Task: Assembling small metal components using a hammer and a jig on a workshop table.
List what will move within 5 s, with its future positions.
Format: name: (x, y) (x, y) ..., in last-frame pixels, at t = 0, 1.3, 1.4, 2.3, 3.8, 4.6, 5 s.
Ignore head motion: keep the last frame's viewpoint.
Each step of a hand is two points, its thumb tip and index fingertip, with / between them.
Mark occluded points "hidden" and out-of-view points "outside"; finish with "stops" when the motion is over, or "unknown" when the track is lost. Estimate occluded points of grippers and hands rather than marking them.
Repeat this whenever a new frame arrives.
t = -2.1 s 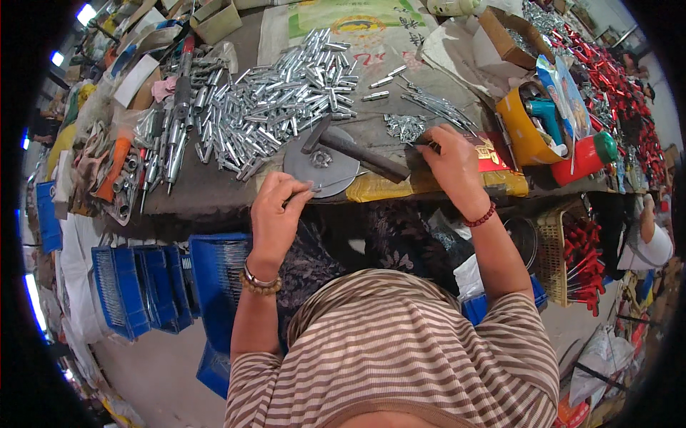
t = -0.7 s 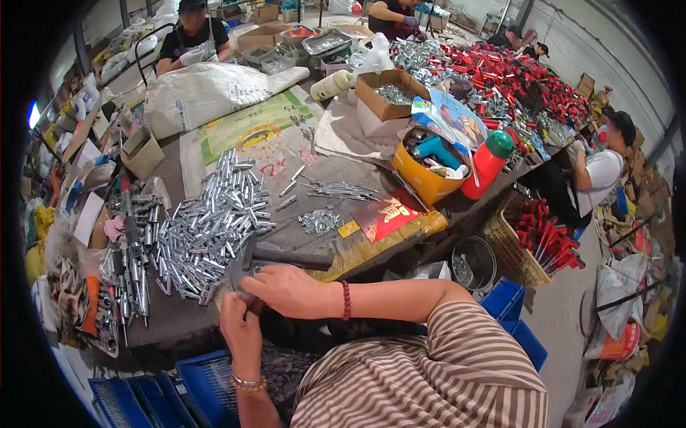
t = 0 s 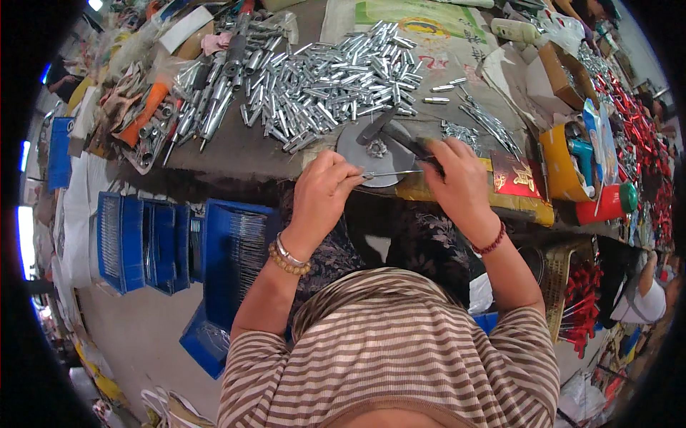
metal socket with hinged rod: (384, 173) (372, 184) (372, 186) (257, 271) hidden hidden hidden
metal socket: hidden hidden hidden hidden (296, 131) (340, 171) (355, 172)
thin metal rod: hidden hidden hidden hidden hidden (433, 132) (387, 174)
left hand: (356, 180)/(355, 172) (355, 188)/(348, 165) (358, 188)/(347, 163) (256, 263)/(246, 265) (297, 138)/(295, 127) (339, 178)/(337, 171) (353, 177)/(350, 168)
right hand: (430, 165)/(428, 145) (392, 220)/(397, 205) (388, 225)/(392, 207) (415, 176)/(414, 157) (487, 148)/(491, 138) (451, 147)/(455, 139) (416, 181)/(414, 174)

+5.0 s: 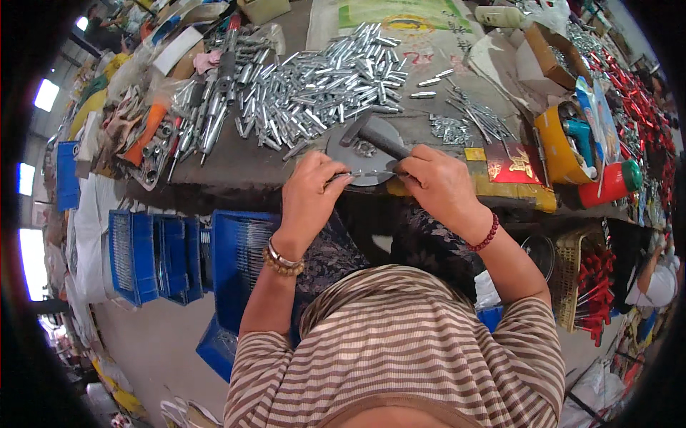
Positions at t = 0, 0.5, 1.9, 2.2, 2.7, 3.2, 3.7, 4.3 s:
hammer: (381, 142) (381, 142) (381, 142) (381, 142) (381, 142) (381, 142) (381, 133) (396, 161)
right hand: (407, 177)/(405, 171) (396, 175)/(395, 168) (460, 146)/(460, 141) (447, 148)/(444, 142) (364, 168)/(353, 150) (363, 166)/(348, 142) (390, 171)/(375, 149) (426, 189)/(421, 173)

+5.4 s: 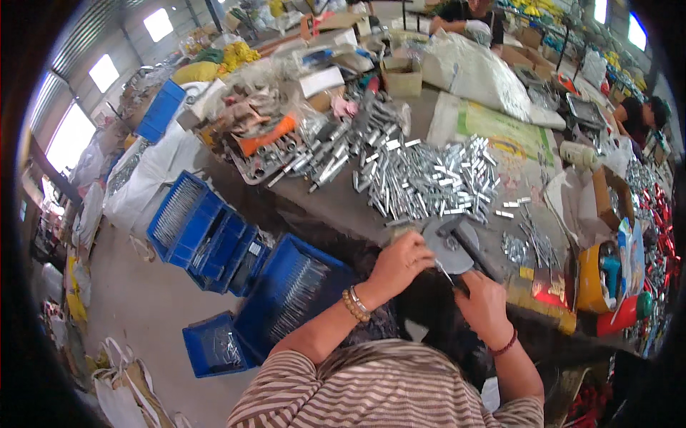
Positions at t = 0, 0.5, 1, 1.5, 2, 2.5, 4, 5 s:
metal socket: (437, 264) (426, 256) (310, 279) hidden hidden hidden hidden hidden
thin metal rod: (448, 277) (430, 283) (326, 299) hidden hidden hidden hidden hidden
metal socket: hidden hidden hidden hidden hidden (388, 213) (431, 251) (427, 250)
left hand: (429, 260)/(428, 253) (426, 268)/(418, 244) (316, 286)/(306, 278) (285, 301)/(277, 295) (311, 240)/(306, 237) (391, 220)/(388, 215) (423, 251)/(426, 245) (422, 253)/(425, 246)
right hand: (457, 288)/(463, 280) (430, 301)/(434, 287) (466, 274)/(469, 253) (467, 272)/(468, 254) (452, 280)/(453, 269) (526, 254)/(531, 247) (464, 268)/(463, 261) (508, 259)/(511, 253)

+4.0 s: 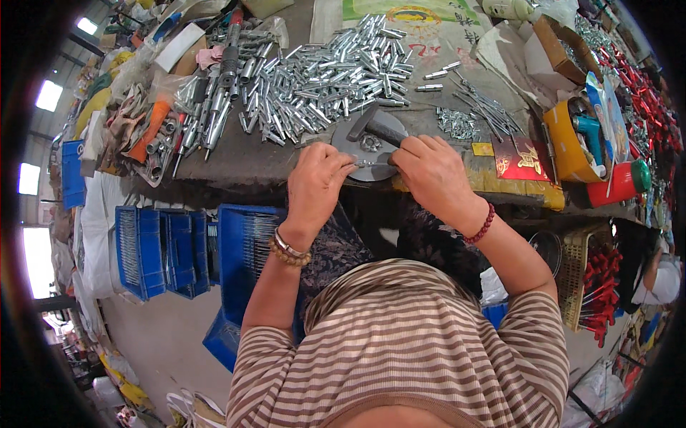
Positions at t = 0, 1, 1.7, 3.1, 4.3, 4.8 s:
hammer: (384, 132) (384, 132) (384, 132) (407, 163) (394, 143) (394, 143)
metal socket: (358, 164) (354, 164) (360, 164) (362, 164) (348, 174) (263, 272)
thin metal rod: (379, 165) (383, 167) hidden (384, 165) (365, 207) (285, 274)
left hand: (350, 167)/(350, 160) (349, 170)/(349, 161) (350, 170)/(350, 161) (349, 170)/(350, 161) (351, 191)/(330, 168) (268, 265)/(260, 263)
right hand: (405, 170)/(399, 163) (460, 143)/(460, 135) (378, 164)/(378, 154) (428, 183)/(412, 164) (374, 228)/(372, 207) (403, 179)/(397, 162)

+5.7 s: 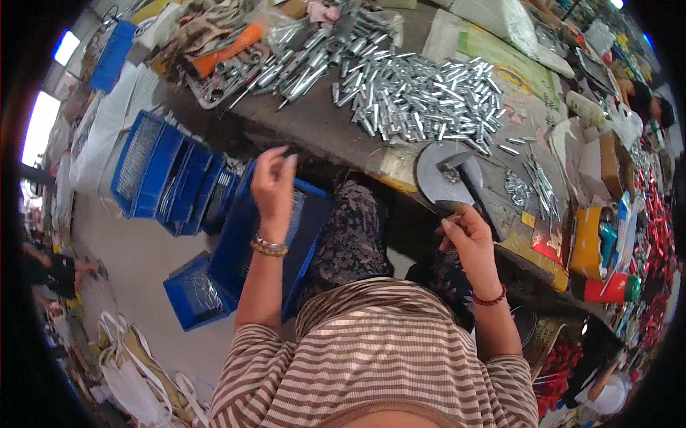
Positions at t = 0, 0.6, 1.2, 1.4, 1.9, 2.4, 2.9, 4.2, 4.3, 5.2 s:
thin metal rod: hidden hidden (481, 190) (444, 191) (445, 192) (439, 193) (449, 198) hidden hidden (450, 194)
left hand: (292, 161)/(285, 152) (397, 133)/(392, 125) (419, 186)/(417, 176) stops
right hand: (445, 223)/(443, 210) (517, 212)/(525, 200) (480, 198)/(481, 188) (460, 203)/(463, 196) (461, 202)/(465, 198) (455, 200)/(458, 197) (506, 191)/(507, 185) (440, 188)/(433, 162) (446, 190)/(441, 165) (484, 218)/(476, 199)

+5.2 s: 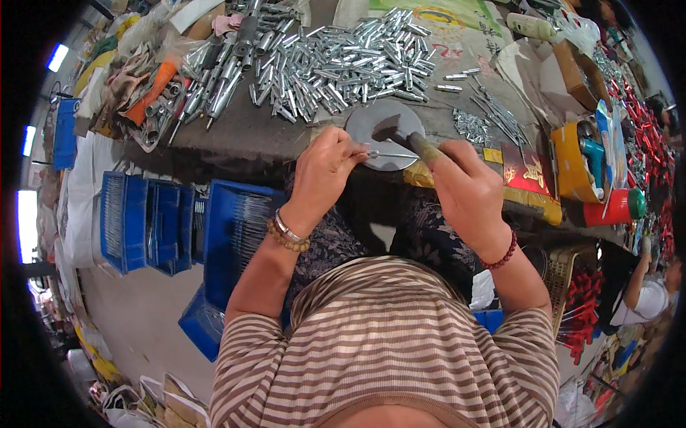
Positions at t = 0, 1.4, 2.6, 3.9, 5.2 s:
hammer: (416, 144) (454, 138) (423, 138) stops
thin metal rod: (398, 155) (401, 153) (381, 194) hidden hidden
left hand: (358, 157)/(360, 147) (362, 159)/(361, 152) (368, 175)/(350, 146) (234, 246)/(227, 249) (366, 157)/(371, 145)
right hand: (436, 171)/(418, 153) (449, 171)/(441, 163) (383, 219)/(387, 203) (417, 172)/(415, 155) (500, 132)/(499, 124)

